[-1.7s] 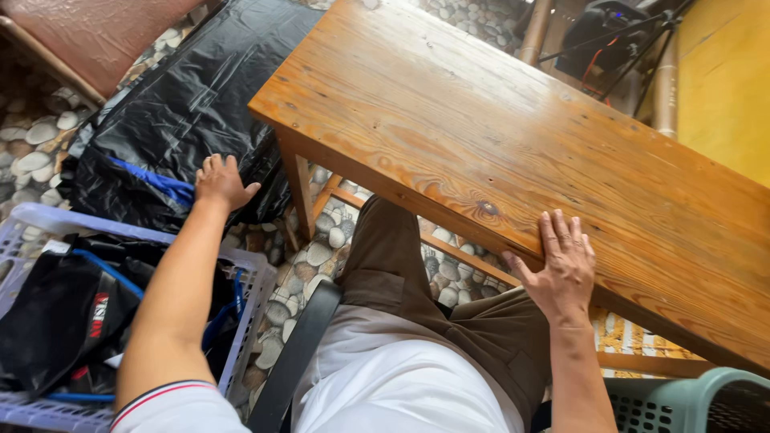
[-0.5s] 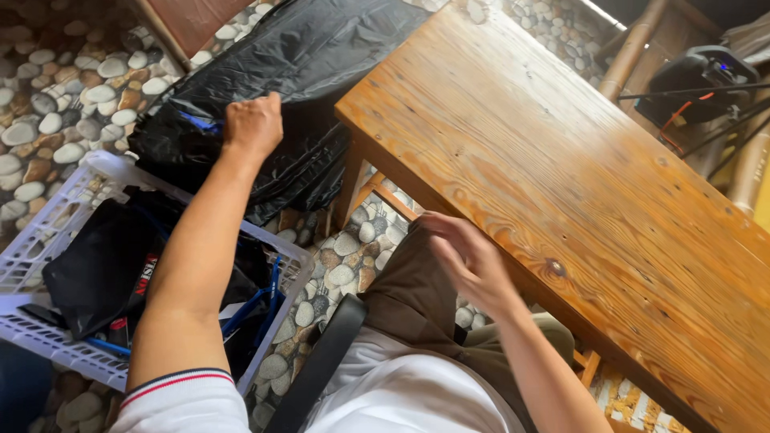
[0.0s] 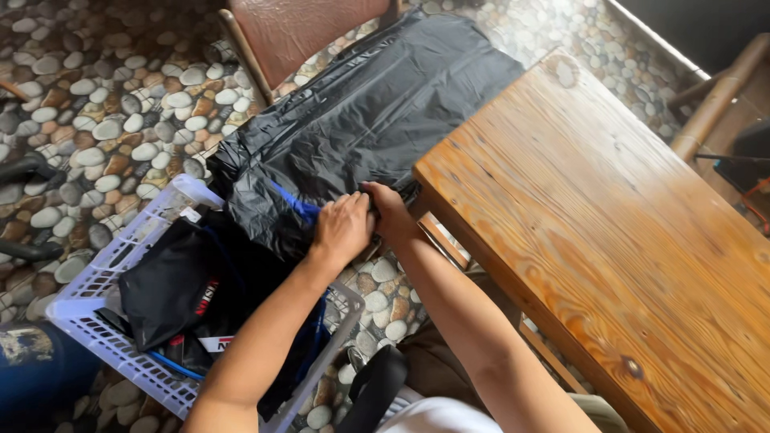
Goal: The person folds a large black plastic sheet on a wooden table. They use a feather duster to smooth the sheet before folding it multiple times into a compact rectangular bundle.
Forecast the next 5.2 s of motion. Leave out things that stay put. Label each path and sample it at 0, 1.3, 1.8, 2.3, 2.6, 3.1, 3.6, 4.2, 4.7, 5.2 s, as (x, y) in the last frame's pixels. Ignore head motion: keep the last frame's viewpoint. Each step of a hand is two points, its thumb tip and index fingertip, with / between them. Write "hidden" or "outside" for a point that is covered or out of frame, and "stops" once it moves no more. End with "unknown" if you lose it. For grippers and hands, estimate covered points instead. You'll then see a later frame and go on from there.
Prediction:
black plastic sheet with blue stripe: (367, 126) (262, 202) (285, 138) outside outside outside outside outside outside outside
feather duster with green handle: hidden hidden hidden outside outside outside outside (692, 282) outside outside
left hand: (371, 215)/(366, 207) (139, 285)/(149, 270) unknown
right hand: (362, 181)/(366, 188) (383, 180)/(381, 183) (454, 68)/(456, 69) outside outside outside outside (626, 375)/(649, 330) outside outside

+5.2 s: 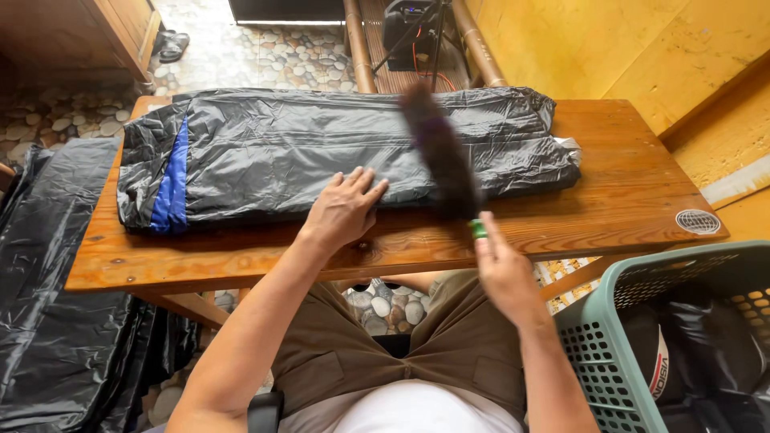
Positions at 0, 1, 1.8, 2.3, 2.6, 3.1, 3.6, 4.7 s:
black plastic sheet with blue stripe: (349, 153) (415, 170) (415, 170) (415, 170) (405, 168) (398, 165) (402, 157) (401, 158)
feather duster with green handle: (451, 172) (269, 220) (484, 186) (636, 126) (638, 147) (634, 125) stops
left hand: (374, 214)/(386, 184) (226, 194)/(200, 176) (249, 193)/(237, 176) (229, 171)/(195, 162) (226, 159)/(169, 161) (224, 141)/(164, 149) (236, 136)/(230, 142) (225, 129)/(221, 132)
right hand: (487, 243)/(488, 213) (353, 305)/(339, 263) (503, 246)/(502, 227) (638, 169)/(652, 168) (652, 208)/(670, 201) (584, 132)/(614, 130) (554, 132)/(559, 143) (575, 143)/(584, 135)

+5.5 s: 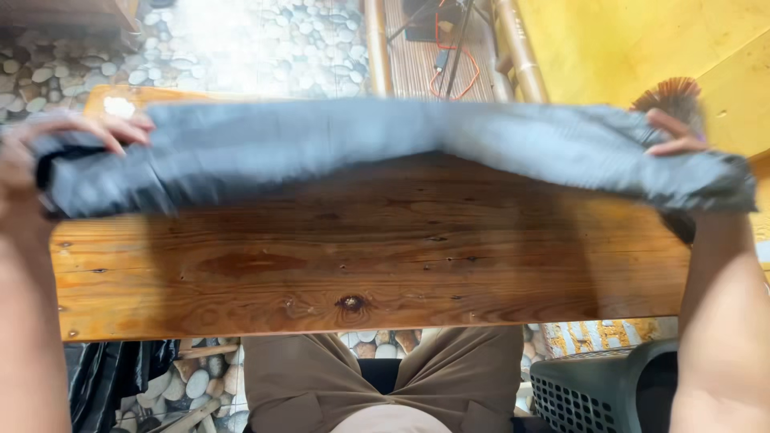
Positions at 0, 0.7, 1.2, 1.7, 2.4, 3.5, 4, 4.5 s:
black plastic sheet with blue stripe: (397, 132) (382, 201) stops
feather duster with green handle: (680, 120) (682, 181) (670, 188) (573, 178) (362, 220) (553, 225) (527, 200) (710, 191)
left hand: (59, 161)/(113, 153) (153, 194)/(122, 163) (181, 195)/(152, 162) (223, 208)/(194, 180) (248, 209)/(225, 169) (231, 199)/(208, 165) (233, 200)/(202, 169) (227, 191)/(165, 161)
right hand: (683, 177)/(651, 155) (677, 224)/(706, 228) (664, 225)/(682, 234) (585, 221)/(597, 193) (432, 289)/(424, 253) (514, 283)/(524, 252) (536, 238)/(527, 219) (707, 250)/(721, 242)

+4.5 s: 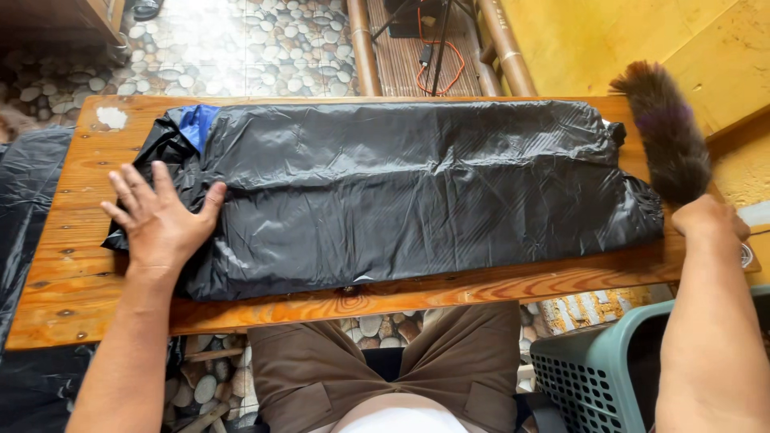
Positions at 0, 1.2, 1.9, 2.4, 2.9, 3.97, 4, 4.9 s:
black plastic sheet with blue stripe: (391, 192) (405, 193) (399, 200) (397, 168) (380, 143) (373, 190) stops
feather duster with green handle: (676, 156) (638, 138) stops
left hand: (220, 189)/(157, 164) (215, 167)/(209, 166) (208, 175)/(201, 182) (186, 136)/(183, 123) (130, 153)/(125, 123) (354, 178)/(338, 146) (350, 178)/(334, 146) (217, 166)/(206, 138)
right hand: (688, 220)/(701, 212) (595, 148)/(597, 147) (604, 164)/(601, 163) (616, 139)/(611, 116) (664, 135)/(648, 112) (379, 187)/(380, 157) (395, 181)/(398, 152) (542, 151)/(555, 135)

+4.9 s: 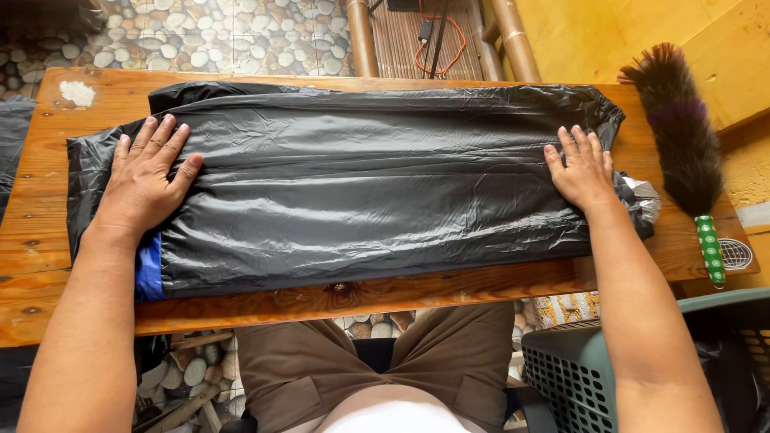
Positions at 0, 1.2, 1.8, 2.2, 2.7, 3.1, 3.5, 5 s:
black plastic sheet with blue stripe: (367, 186) (367, 186) (371, 172) (374, 174) (390, 161) (388, 150) (377, 146) (374, 210)
left hand: (199, 159)/(187, 126) (271, 204)/(278, 191) (102, 239)/(158, 203) (147, 257)/(135, 186) (171, 153)/(158, 173) (171, 144)/(155, 166) (215, 126)/(195, 86) (354, 206)/(357, 175)
right hand: (548, 148)/(562, 130) (442, 267)/(423, 222) (462, 204)/(452, 186) (472, 168)/(459, 158) (497, 156)/(510, 117) (583, 143)/(601, 126) (560, 126)/(576, 120) (490, 300)/(452, 253)

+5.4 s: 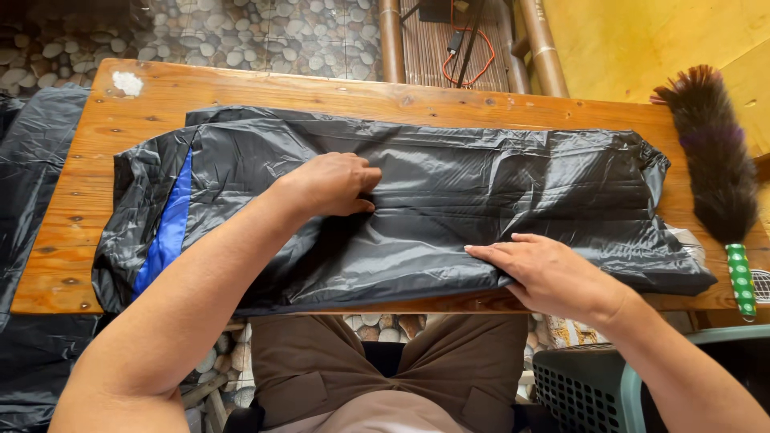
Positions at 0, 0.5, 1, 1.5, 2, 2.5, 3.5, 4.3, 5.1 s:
black plastic sheet with blue stripe: (397, 210) (390, 198) (385, 172) (393, 164) (396, 159) (396, 159) (386, 168) (391, 175) (380, 180)
left hand: (370, 209)/(367, 186) (367, 203)/(343, 200) (136, 122)/(193, 180) (190, 162)/(179, 156) (213, 143)/(201, 155) (343, 142)/(320, 122) (377, 126)/(352, 127) (240, 118)/(219, 123) (420, 137)/(393, 129)
right hand: (508, 283)/(473, 249) (513, 231)/(477, 203) (499, 180)/(496, 176) (481, 155)/(502, 144) (587, 158)/(609, 138) (587, 144)/(607, 138) (578, 149)/(585, 143) (580, 143)/(598, 154) (582, 143)/(607, 164)

